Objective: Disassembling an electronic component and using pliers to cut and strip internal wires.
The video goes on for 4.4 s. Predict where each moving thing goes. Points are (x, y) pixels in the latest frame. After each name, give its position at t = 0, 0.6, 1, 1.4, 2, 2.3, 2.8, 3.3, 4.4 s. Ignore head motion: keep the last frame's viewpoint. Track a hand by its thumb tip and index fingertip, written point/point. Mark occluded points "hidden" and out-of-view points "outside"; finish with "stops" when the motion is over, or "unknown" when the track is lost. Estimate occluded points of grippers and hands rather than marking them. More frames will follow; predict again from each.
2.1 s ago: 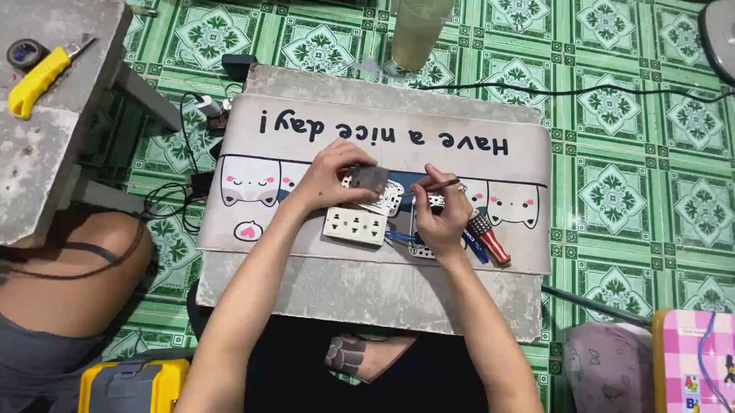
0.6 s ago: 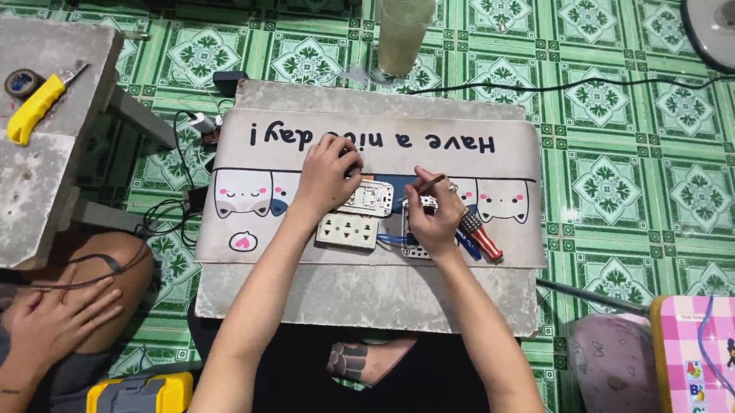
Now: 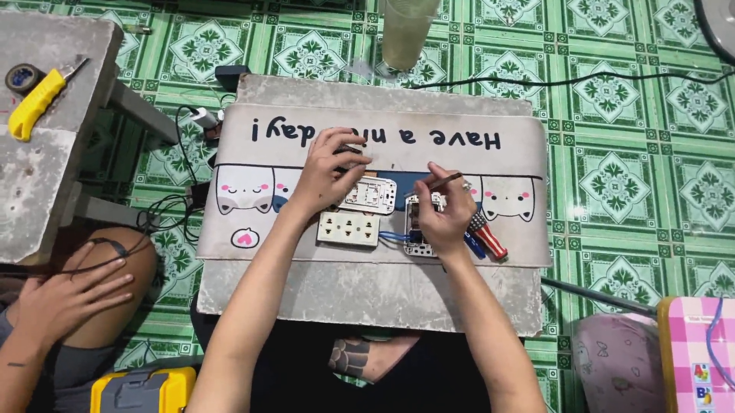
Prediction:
slim metal screwdriver: (442, 181) (470, 177) (449, 175) (458, 174) (404, 190) (401, 195) (400, 195) (401, 198) (389, 189)
cream socket cover: (348, 228) (366, 213) (377, 218) (376, 215) (373, 213) (373, 214) (373, 215) stops
left hand: (364, 166)/(370, 162) (387, 233)/(396, 194) (405, 243)/(414, 198) (384, 233)/(389, 202) (385, 230)/(385, 203) (385, 231)/(386, 204) (381, 231)/(387, 203) (387, 214)/(388, 213) (389, 216)/(377, 215)
right hand: (420, 181)/(429, 164) (450, 174)/(464, 155) (447, 171)/(445, 162) (431, 183)/(425, 182) (389, 201)/(386, 197) (390, 206)/(392, 201) (387, 207)/(386, 205) (386, 209)/(382, 207) (411, 175)/(386, 187)

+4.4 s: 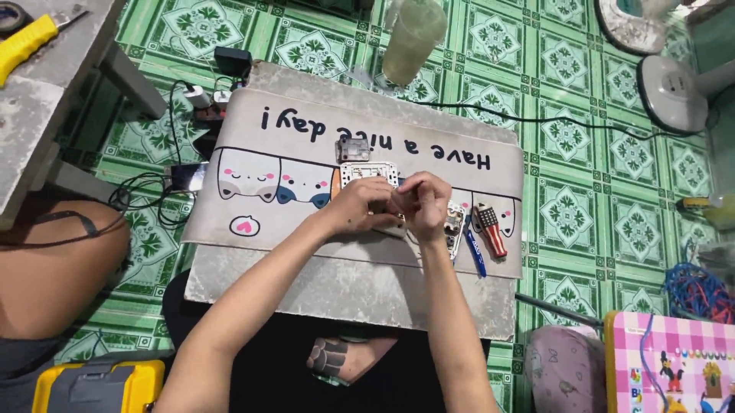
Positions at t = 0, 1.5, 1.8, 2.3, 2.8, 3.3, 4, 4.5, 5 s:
slim metal screwdriver: (404, 193) (408, 192) (416, 190) (409, 192) (416, 193) (412, 194) (405, 198) (415, 194) (418, 198)
left hand: (401, 218)/(390, 216) (405, 216)/(403, 220) (410, 213)/(401, 217) (409, 210)/(403, 219) (406, 210)/(408, 213) (407, 210)/(408, 215) (407, 213)/(406, 207) (406, 210)/(413, 212) (408, 211)/(407, 209)
right hand: (428, 182)/(401, 190) (432, 186)/(411, 181) (418, 190)/(408, 188) (426, 194)/(409, 177) (413, 199)/(399, 191) (410, 198)/(404, 194) (399, 208)/(405, 202) (406, 203)/(413, 189) (404, 204)/(404, 190)

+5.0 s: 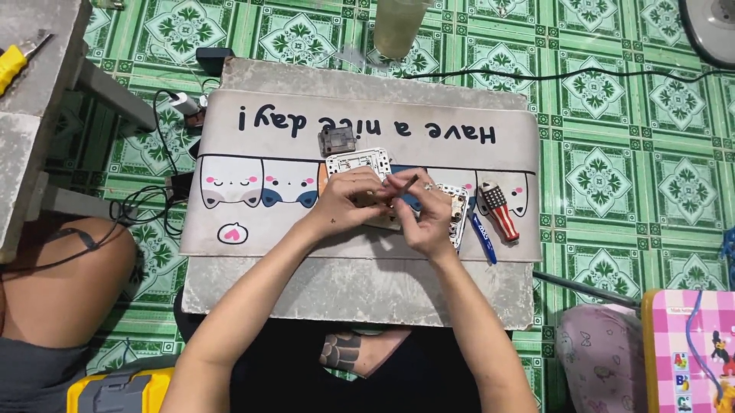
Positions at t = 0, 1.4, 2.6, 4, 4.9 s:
slim metal screwdriver: (403, 188) (398, 199) (460, 169) (384, 183) (380, 185)
left hand: (394, 203)/(393, 201) (385, 216)/(378, 211) (373, 199)/(374, 193) (386, 201)/(386, 202) (383, 204)/(375, 205)
right hand: (389, 196)/(386, 182) (386, 200)/(389, 187) (448, 176)/(459, 156) (396, 179)/(390, 167) (401, 172)/(389, 183)

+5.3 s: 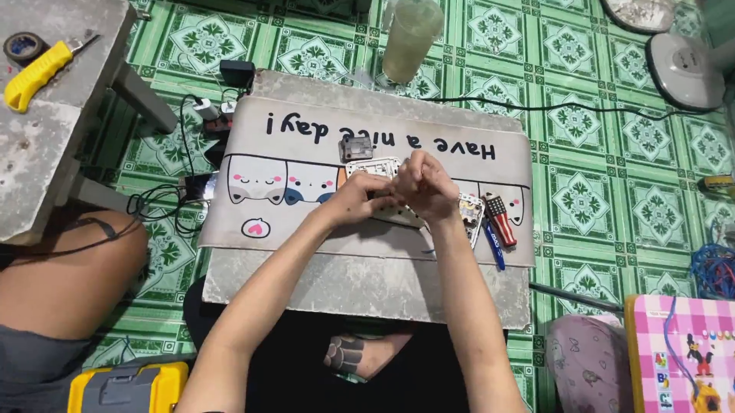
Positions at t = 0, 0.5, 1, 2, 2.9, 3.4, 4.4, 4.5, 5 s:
slim metal screwdriver: (403, 182) (403, 183) (410, 174) (413, 178) (415, 176) (415, 180) (467, 168) stops
left hand: (402, 199)/(399, 205) (400, 194)/(396, 197) (407, 196)/(401, 201) (403, 193)/(407, 198) (401, 194)/(400, 195) (393, 203)/(389, 198) (401, 187)/(397, 188) (400, 181)/(398, 181) (397, 188)/(401, 186)
right hand: (425, 169)/(420, 181) (418, 168)/(400, 176) (417, 168)/(399, 175) (401, 188)/(404, 177) (399, 190)/(405, 170) (405, 189)/(406, 170) (451, 173)/(462, 156) stops

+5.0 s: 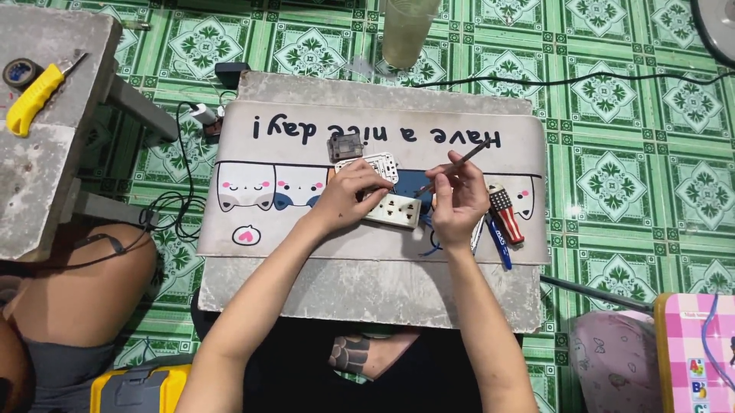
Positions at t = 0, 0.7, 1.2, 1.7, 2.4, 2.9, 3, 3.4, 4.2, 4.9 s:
slim metal screwdriver: (455, 168) (457, 165) (461, 166) (462, 167) (473, 165) (470, 156) (469, 156) (460, 155) (472, 165) (447, 249)
cream socket cover: (389, 209) (388, 211) (390, 212) (388, 206) (353, 165) (325, 187) stops
black socket base with brass contacts: hidden hidden hidden hidden (388, 214) (388, 214) (388, 214) (390, 214) (397, 177) (399, 196)
left hand: (387, 191)/(391, 188) (393, 229)/(391, 198) (396, 231)/(393, 196) (400, 227)/(394, 191) (336, 153)/(358, 142) (333, 198)/(322, 175) (332, 207)/(326, 179) (388, 237)/(391, 200) (404, 188)/(392, 156) (411, 220)/(408, 187)
right hand: (441, 174)/(451, 154) (446, 172)/(453, 153) (452, 172)/(458, 153) (455, 170)/(462, 152) (465, 171)/(468, 151) (460, 171)/(464, 153) (459, 172)/(462, 153) (451, 172)/(454, 155) (460, 161)/(466, 158) (468, 271)/(452, 242)

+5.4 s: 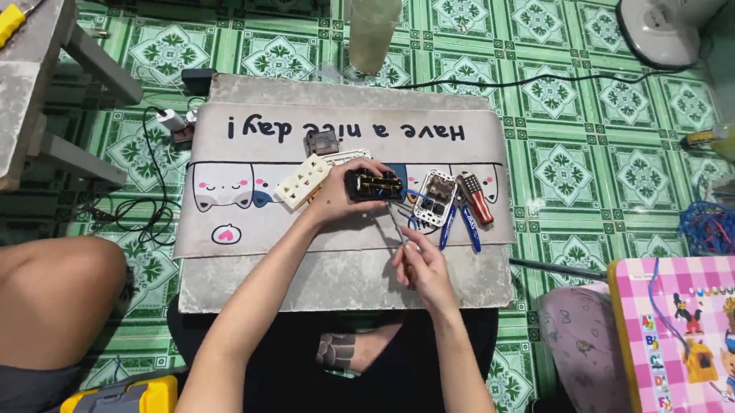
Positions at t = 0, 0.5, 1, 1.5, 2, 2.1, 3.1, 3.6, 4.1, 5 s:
slim metal screwdriver: (402, 240) (395, 240) (397, 239) (398, 235) (400, 234) (400, 231) (414, 232) (403, 225) (407, 236) (405, 233)
right hand: (406, 248)/(399, 228) (396, 243)/(385, 229) (397, 241)/(389, 226) (401, 236)/(388, 227) (400, 227)/(383, 221) (397, 226)/(383, 219) (411, 215)/(395, 213) (404, 218)/(393, 230) (406, 216)/(394, 221) (397, 222)/(399, 214)

